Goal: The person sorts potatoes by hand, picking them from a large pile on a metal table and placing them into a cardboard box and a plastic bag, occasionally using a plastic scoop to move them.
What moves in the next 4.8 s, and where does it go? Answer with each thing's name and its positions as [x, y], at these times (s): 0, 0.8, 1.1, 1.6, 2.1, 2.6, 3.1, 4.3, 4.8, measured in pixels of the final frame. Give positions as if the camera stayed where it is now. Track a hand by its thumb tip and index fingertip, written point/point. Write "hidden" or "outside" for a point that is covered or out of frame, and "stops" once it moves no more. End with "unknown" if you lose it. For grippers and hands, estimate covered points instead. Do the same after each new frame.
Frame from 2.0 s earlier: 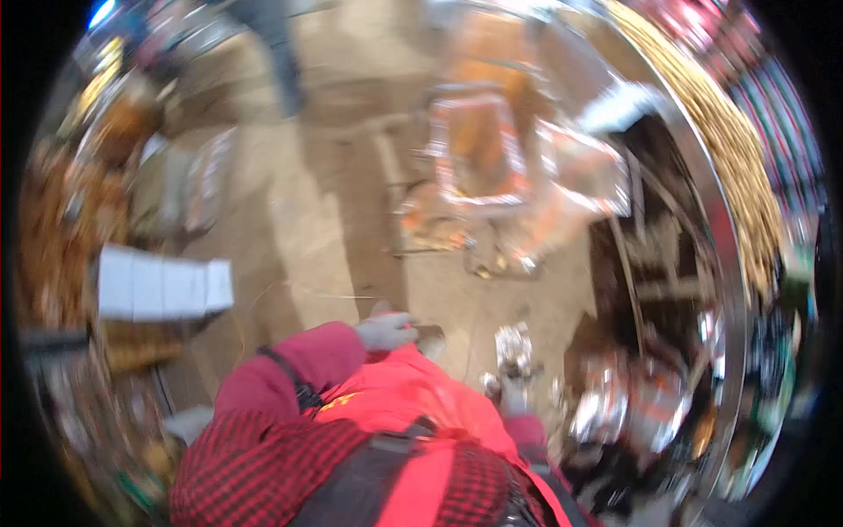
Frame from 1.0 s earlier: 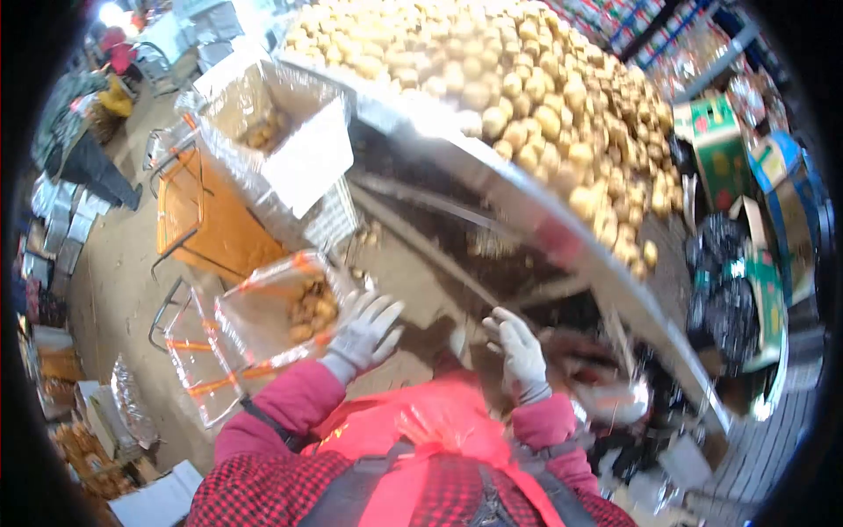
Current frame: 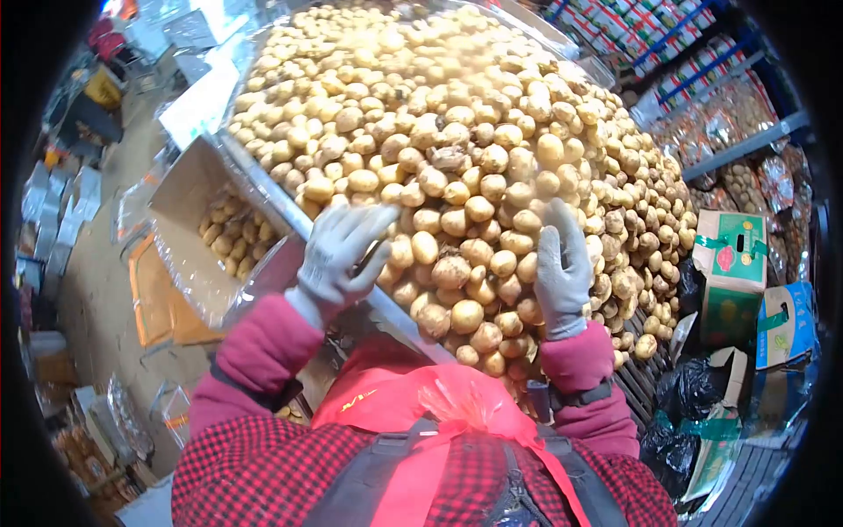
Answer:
yellow potato: hidden [453, 204] [208, 385] [259, 424] hidden hidden hidden hidden hidden
left hand: [386, 249]/[393, 219] [459, 221]/[453, 188] [201, 388]/[197, 374] [245, 428]/[237, 426] [311, 217]/[301, 181] [445, 203]/[462, 172] [415, 123]/[433, 100] [361, 117]/[366, 100] [374, 99]/[384, 80]
right hand: [549, 234]/[555, 207] [571, 219]/[565, 197] [567, 219]/[561, 196] [559, 215]/[558, 194] [564, 218]/[564, 198] [513, 195]/[528, 165] [456, 87]/[457, 66] [458, 89]/[457, 73] [460, 89]/[458, 73]

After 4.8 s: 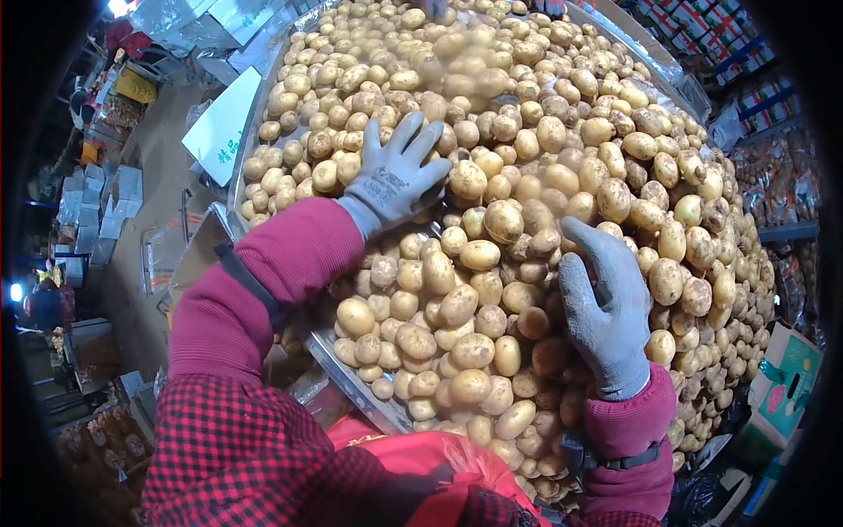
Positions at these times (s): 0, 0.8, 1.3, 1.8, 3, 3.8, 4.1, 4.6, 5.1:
left hand: [431, 189]/[446, 161] [411, 177]/[457, 159] [416, 218]/[414, 206] [373, 182]/[389, 154] [344, 169]/[358, 152] [362, 199]/[370, 182] [397, 210]/[394, 185] [407, 256]/[407, 220] [368, 138]/[369, 130]
right hand: [574, 264]/[576, 226] [568, 259]/[572, 225] [575, 258]/[573, 222] [492, 258]/[480, 228] [495, 256]/[485, 236] [490, 263]/[478, 244] stops

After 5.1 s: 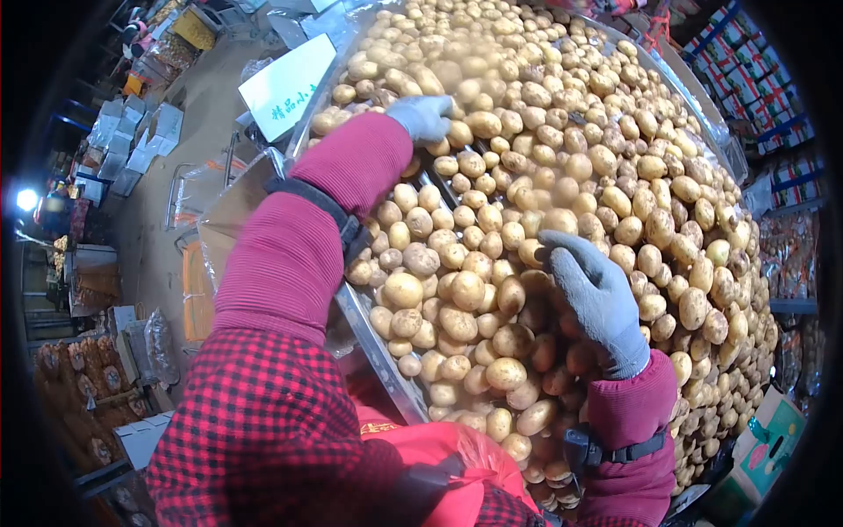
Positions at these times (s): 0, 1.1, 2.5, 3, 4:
left hand: [447, 123]/[447, 117] [415, 105]/[391, 68] [231, 303]/[209, 272] [255, 425]/[240, 412] [455, 153]/[443, 143]
right hand: [554, 258]/[545, 241] [578, 258]/[564, 227] [585, 241]/[570, 211] [585, 231]/[563, 216] [591, 230]/[556, 225]

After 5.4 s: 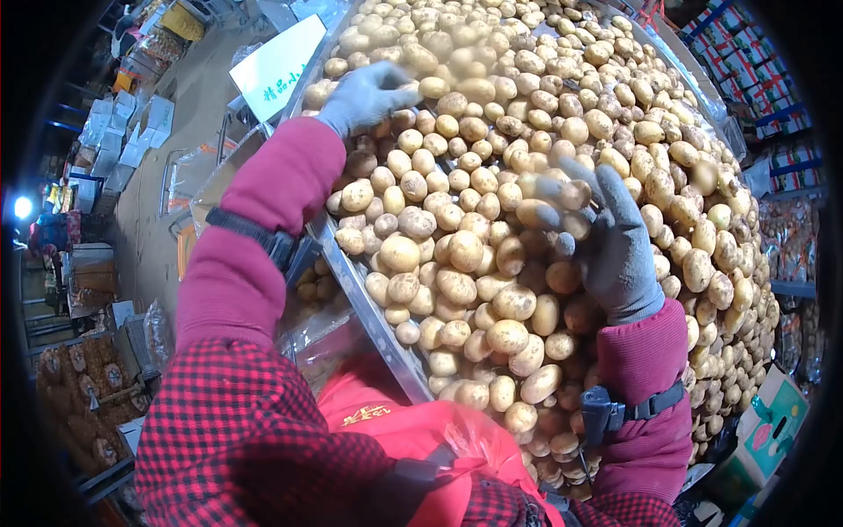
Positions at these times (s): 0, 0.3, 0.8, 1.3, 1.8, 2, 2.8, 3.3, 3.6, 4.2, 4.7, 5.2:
handful of small potatoes: [576, 206] [595, 209] [595, 207] [596, 207] [594, 207] [596, 209] [591, 218] [590, 224] [601, 233] [607, 224] stops
left hand: [416, 100]/[408, 91] [584, 182]/[593, 151] [393, 160]/[390, 129] [411, 106]/[396, 85] [391, 131]/[395, 110] [381, 128]/[400, 108] [404, 135]/[403, 127] [603, 186]/[606, 151] [612, 212]/[621, 181] [419, 178]/[437, 157] [400, 164]/[415, 127] [411, 205]/[444, 181]
right hand: [610, 170]/[564, 163] [628, 175]/[580, 157] [622, 174]/[574, 160] [626, 176]/[578, 157] [619, 176]/[572, 162] [621, 178]/[574, 162] [614, 180]/[572, 160] [617, 185]/[583, 168] [621, 182]/[584, 156] [632, 198]/[604, 152] [618, 189]/[587, 155] [627, 182]/[586, 155]

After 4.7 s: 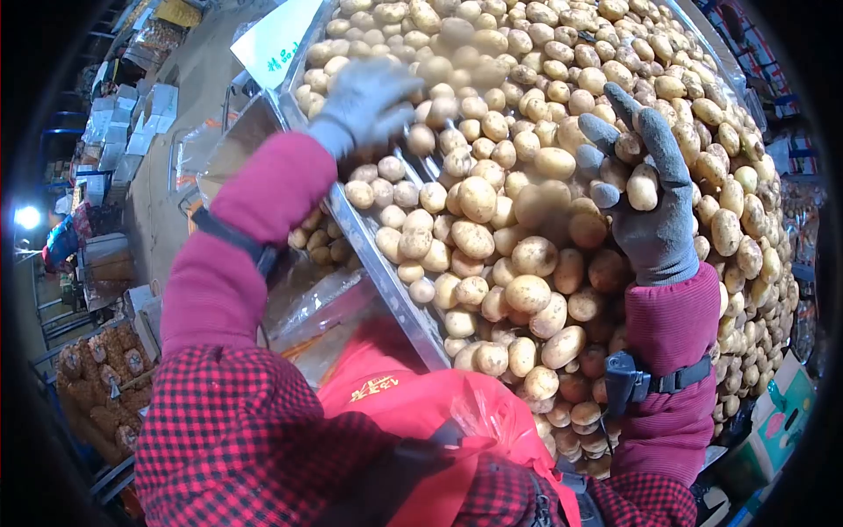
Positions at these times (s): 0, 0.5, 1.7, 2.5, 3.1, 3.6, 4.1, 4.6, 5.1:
handful of small potatoes: [632, 171] [631, 170] [649, 162] [645, 167] [640, 168] [652, 175] [649, 175] [648, 166] [679, 148]
left hand: [408, 114]/[422, 76] [421, 156]/[456, 129] [547, 95]/[536, 69] [438, 113]/[462, 90] [410, 68]/[433, 48] [431, 119]/[431, 119] [418, 129]/[427, 130] [621, 113]/[632, 68] [659, 103]/[662, 97]
right hand: [645, 131]/[609, 95] [655, 124]/[608, 97] [658, 138]/[637, 91] [668, 133]/[632, 92] [654, 127]/[625, 91] [672, 136]/[639, 93] [671, 125]/[631, 90] [679, 121]/[644, 80] [715, 131]/[678, 90]

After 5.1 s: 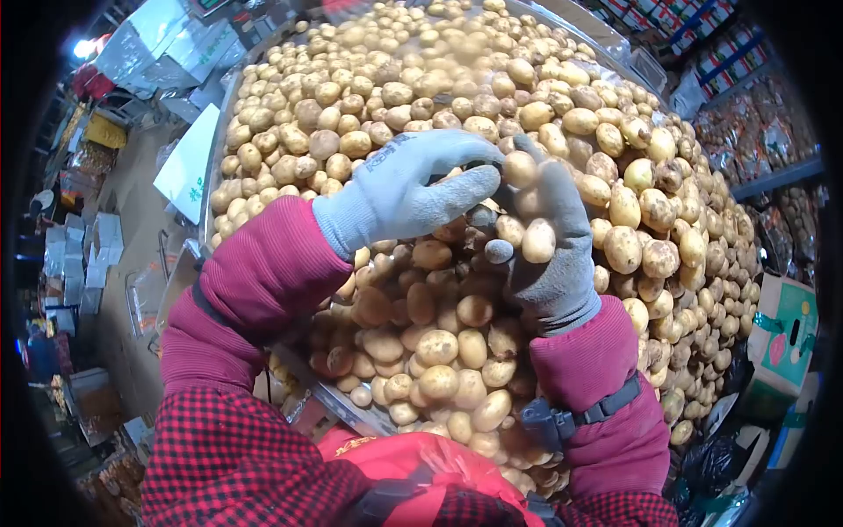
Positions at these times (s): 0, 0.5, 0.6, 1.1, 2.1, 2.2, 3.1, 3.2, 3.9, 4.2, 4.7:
handful of small potatoes: [526, 211] [513, 216] [510, 217] [510, 222] [504, 222] [504, 225] [552, 451] [607, 459] [660, 504] stops
left hand: [488, 179]/[498, 161] [469, 93]/[450, 79] [454, 109]/[434, 103] [327, 217]/[328, 193] [364, 148]/[370, 138] [384, 152]/[379, 134] [533, 437]/[584, 362] [625, 450]/[655, 392] [695, 422]/[716, 408] [725, 451]/[740, 418] [713, 417]/[711, 409]
right hand: [559, 176]/[514, 143] [544, 172]/[490, 155] [544, 171]/[489, 153] [543, 176]/[486, 158] [534, 184]/[486, 165] [538, 180]/[485, 162] [506, 469]/[597, 401] [629, 459]/[642, 407] [674, 508]/[682, 489] [662, 511]/[671, 494] [666, 508]/[673, 489]

